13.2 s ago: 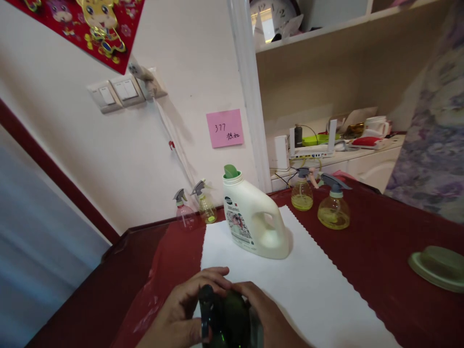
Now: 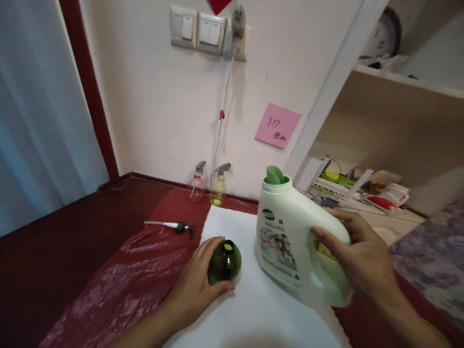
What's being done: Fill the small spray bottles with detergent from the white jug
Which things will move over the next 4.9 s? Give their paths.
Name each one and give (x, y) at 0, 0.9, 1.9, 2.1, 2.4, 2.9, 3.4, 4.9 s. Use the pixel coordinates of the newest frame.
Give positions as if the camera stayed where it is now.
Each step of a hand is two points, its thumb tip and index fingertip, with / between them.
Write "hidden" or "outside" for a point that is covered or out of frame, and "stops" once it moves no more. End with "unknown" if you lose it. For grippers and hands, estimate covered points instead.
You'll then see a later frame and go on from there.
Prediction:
dark green round bottle: (225, 265) (239, 266) (226, 263) stops
black pump head with tube: (180, 227) (180, 227) (204, 184) (224, 192) (228, 210) (223, 238) (223, 239) (228, 238)
white detergent jug: (297, 242) (277, 221) stops
left hand: (229, 281)/(224, 241) (178, 230)/(178, 218) (212, 180)/(202, 170) (234, 192)/(221, 181) (236, 213)/(225, 201) (232, 243)/(224, 230) (232, 247)/(225, 235) (238, 249)/(227, 228)
right hand: (312, 226)/(321, 215) (278, 249)/(294, 231) (216, 289)/(233, 241) stops

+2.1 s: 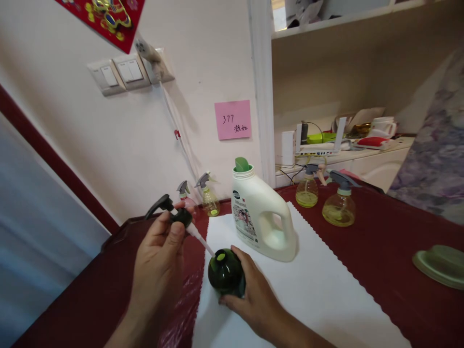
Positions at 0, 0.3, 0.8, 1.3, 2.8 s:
black pump head with tube: (179, 217) (201, 227) (213, 253) (215, 253) (218, 251)
left hand: (183, 215)/(178, 206) (206, 228)/(201, 219) (221, 255)/(216, 243) (223, 258)/(219, 247) (228, 258)/(217, 241)

